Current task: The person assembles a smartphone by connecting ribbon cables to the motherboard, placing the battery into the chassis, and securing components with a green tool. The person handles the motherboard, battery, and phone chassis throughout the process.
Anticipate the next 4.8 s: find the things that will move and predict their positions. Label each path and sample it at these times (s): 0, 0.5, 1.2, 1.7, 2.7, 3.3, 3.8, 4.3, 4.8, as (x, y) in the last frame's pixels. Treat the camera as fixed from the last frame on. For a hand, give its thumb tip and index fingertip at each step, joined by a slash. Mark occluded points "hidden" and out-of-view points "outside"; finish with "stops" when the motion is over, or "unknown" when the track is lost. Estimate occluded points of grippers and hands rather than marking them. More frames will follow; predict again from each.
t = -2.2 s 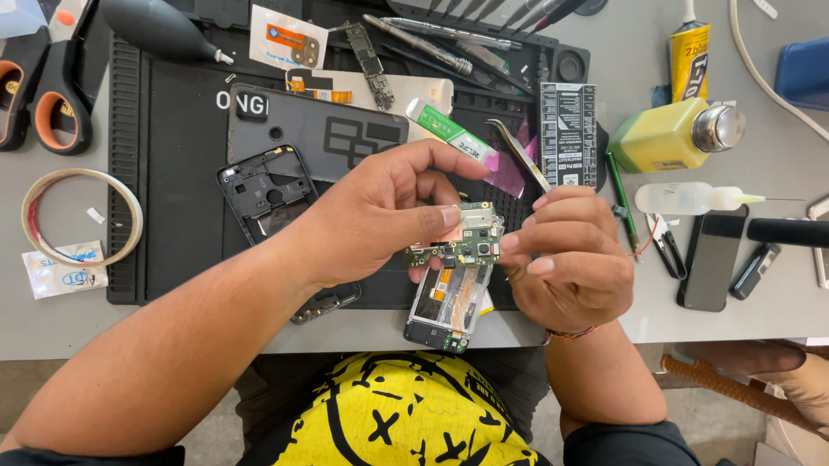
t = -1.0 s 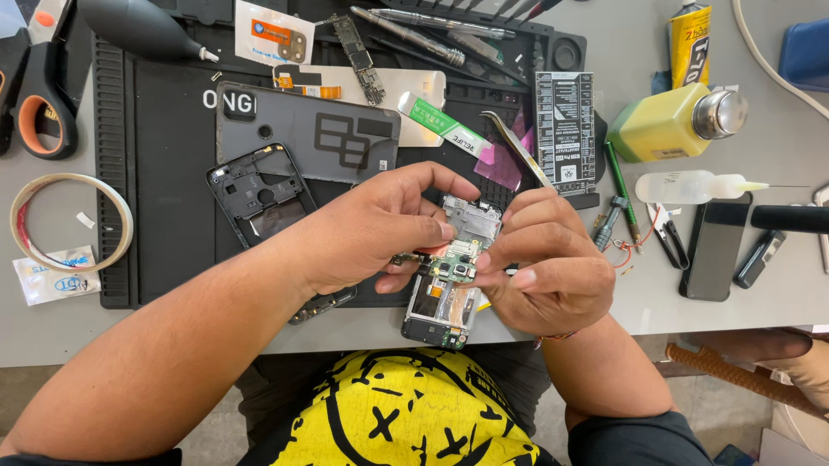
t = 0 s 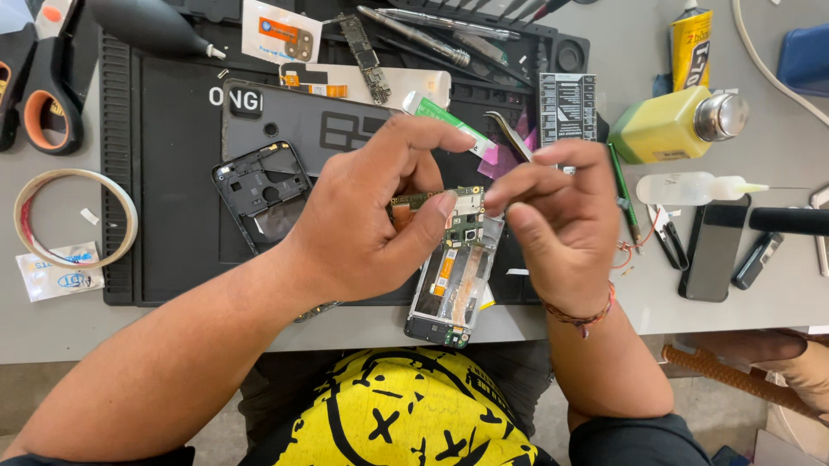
green motherboard with copper shield: (456, 214) (462, 214) (482, 185) (482, 198) (480, 163) (499, 166) (566, 134) (646, 265) (559, 300)
left hand: (447, 194)/(462, 147) (450, 208)/(470, 163) (476, 200)/(457, 150) (483, 216)/(476, 188) (458, 181)/(435, 177) (456, 189)/(456, 170) (443, 158)/(416, 204) (177, 151)/(470, 131) (263, 370)/(224, 331)
right hand: (514, 209)/(543, 164) (490, 217)/(534, 178) (512, 192)/(543, 160) (511, 192)/(557, 162) (514, 173)/(525, 141) (538, 173)/(543, 137) (604, 152)/(591, 104) (663, 293)/(663, 268) (586, 319)/(590, 301)

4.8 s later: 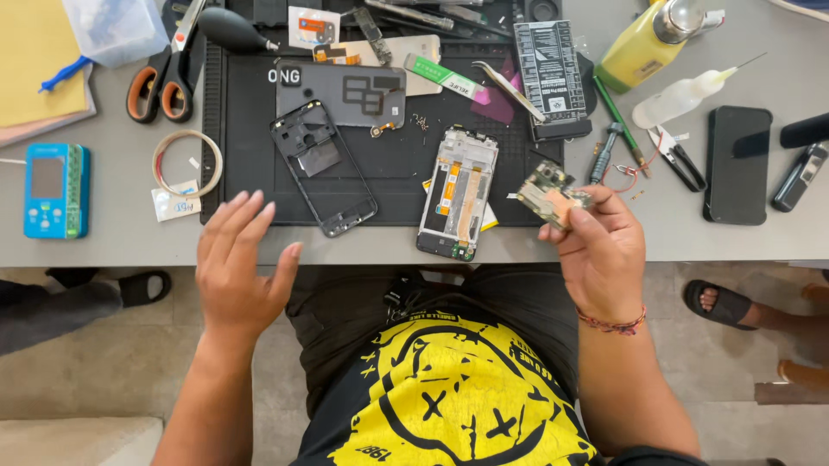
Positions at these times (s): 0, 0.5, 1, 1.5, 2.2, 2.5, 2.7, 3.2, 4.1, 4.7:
green motherboard with copper shield: (551, 197) (417, 247) (371, 221) (381, 213) (411, 210) stops
silver phone chassis: (459, 194) (459, 194) (459, 194) (462, 186) (500, 200) (482, 244) (450, 270) (469, 292) (432, 259) (521, 226)
display panel with orange ribbon cable: hidden hidden hidden hidden hidden hidden hidden (438, 295) (404, 269) (434, 261)
left hand: (304, 240)/(277, 205) (395, 275)/(400, 263) (357, 242)/(359, 245) (376, 234)/(377, 237) (397, 239)/(406, 246) (368, 260)/(439, 235) (393, 253)/(484, 243) (437, 288)/(496, 274) (408, 293)/(446, 227) (408, 278)/(460, 225)
right hand: (578, 211)/(581, 196) (444, 255)/(443, 227) (493, 243)/(512, 219) (472, 237)/(504, 206) (523, 253)/(520, 229) (510, 307)/(505, 272) (479, 321)/(474, 294) (470, 346)/(488, 291) (444, 339)/(474, 261) (475, 319)/(524, 242)

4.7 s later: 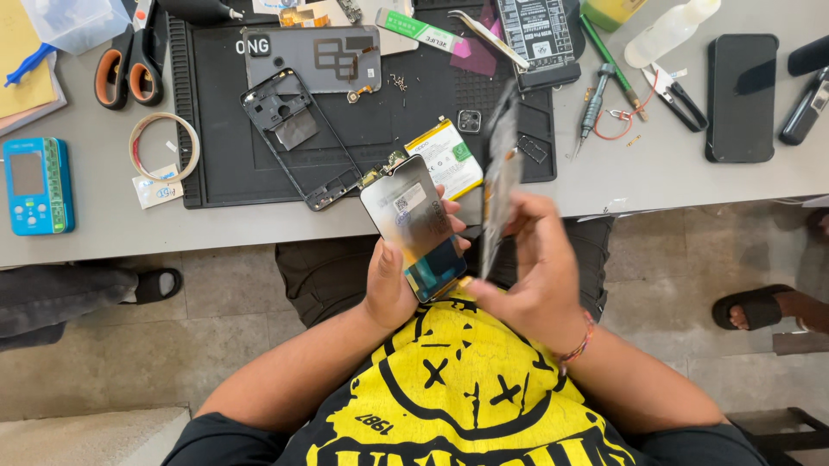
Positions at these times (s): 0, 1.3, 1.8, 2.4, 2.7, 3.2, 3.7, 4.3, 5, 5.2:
green motherboard with copper shield: (386, 166) (386, 166) (384, 178) (360, 172) (329, 174) (342, 193) (278, 189) (343, 164) (358, 159) (364, 162)
silver phone chassis: (499, 184) (529, 116) stops
display panel with orange ribbon cable: (413, 229) (432, 228) (504, 195) (508, 198) (488, 198) (421, 172) (410, 177) (396, 184) stops
black plastic phone frame: (303, 138) (303, 138) (303, 138) (286, 133) (285, 136) (287, 134) (266, 138) stops
left hand: (385, 248)/(439, 191) (398, 221)/(437, 213) (410, 214)/(376, 157) (362, 195)/(323, 128) (338, 193)/(263, 142) (347, 211)/(278, 163) (291, 209)/(190, 174) (350, 181)/(292, 137) (370, 181)/(313, 125) (371, 189)/(323, 128)
right hand: (458, 284)/(504, 201) (502, 224)/(507, 193) (510, 214)/(503, 199) (519, 214)/(511, 197) (500, 213)/(493, 194) (432, 188)/(428, 154) (423, 198)/(424, 148) (412, 218)/(426, 166) (395, 224)/(420, 186) (399, 199)/(393, 194)

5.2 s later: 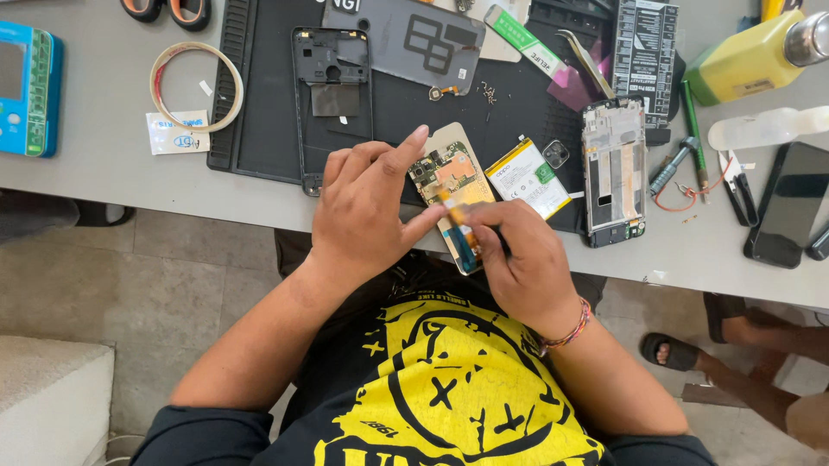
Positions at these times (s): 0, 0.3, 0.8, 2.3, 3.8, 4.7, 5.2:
green motherboard with copper shield: (443, 173) (443, 170) (443, 166) (452, 166) (455, 167) stops
left hand: (441, 203)/(422, 130) (428, 199)/(421, 129) (417, 178)/(411, 131) (406, 167)/(411, 138) (406, 169)/(413, 141) (399, 165)/(412, 137) (401, 164)/(415, 136)
right hand: (475, 226)/(470, 220) (464, 203)/(445, 200) (450, 203)/(444, 203) (453, 194)/(444, 205) (446, 192)/(440, 204) (446, 192)/(443, 204) (440, 190)/(452, 207)

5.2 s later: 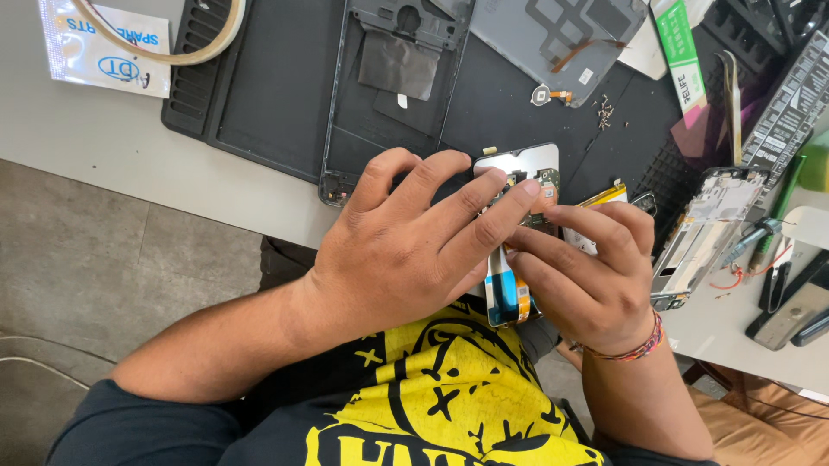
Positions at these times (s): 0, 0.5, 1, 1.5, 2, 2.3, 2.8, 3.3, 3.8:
green motherboard with copper shield: (534, 197) (532, 200) (529, 196) (520, 194) (508, 185) (508, 185) (508, 185) (508, 185) (513, 181)
white battery with yellow edges: (600, 210) (600, 210) (600, 210) (600, 210) (611, 236) (604, 244) (548, 277) (518, 274) (530, 268)
left hand: (494, 214)/(532, 184) (495, 218)/(529, 187) (498, 223)/(533, 187) (514, 238)/(534, 193) (532, 245)/(545, 225) (528, 299)/(528, 270) (516, 294)/(519, 267) (508, 294)/(504, 272) (513, 272)/(524, 230)
right hand: (525, 251)/(525, 266) (531, 265)/(527, 276) (545, 259)/(531, 273) (736, 265)/(715, 252) (575, 263)/(655, 235) (604, 255)/(625, 241) (570, 295)/(586, 222) (532, 295)/(553, 223) (551, 285)/(569, 221)

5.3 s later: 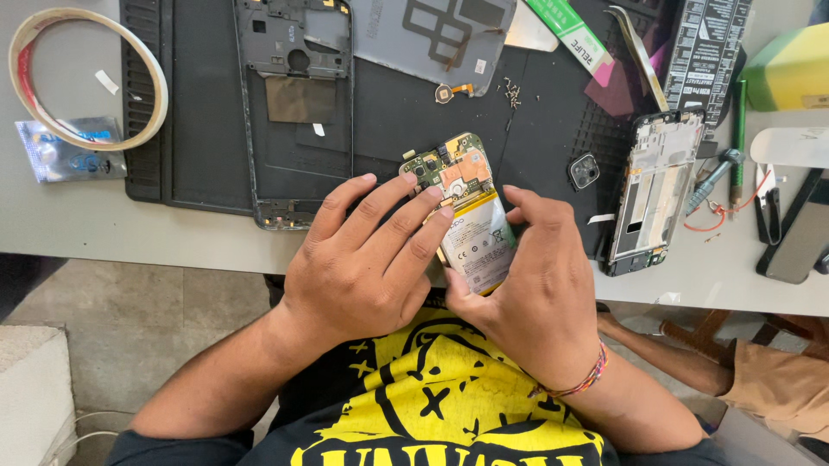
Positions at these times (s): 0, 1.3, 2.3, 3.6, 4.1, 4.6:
green motherboard with copper shield: (449, 173) (445, 172) (447, 184) (501, 364) (506, 380) (505, 376)
display panel with orange ribbon cable: (456, 201) (453, 204) (437, 233) (444, 363) (444, 372) (448, 370)
white battery with yellow edges: (478, 241) (468, 245) (472, 245) (471, 405) (474, 416) (476, 416)
left hand: (426, 248)/(446, 212) (434, 254)/(443, 221) (398, 284)/(423, 261) (491, 381)/(500, 362) (492, 388)/(494, 381) (494, 389)/(495, 376)
right hand: (461, 270)/(514, 195) (431, 289)/(476, 216) (452, 285)/(513, 217) (518, 346)/(527, 316) (516, 383)/(520, 352) (515, 379)/(518, 334)

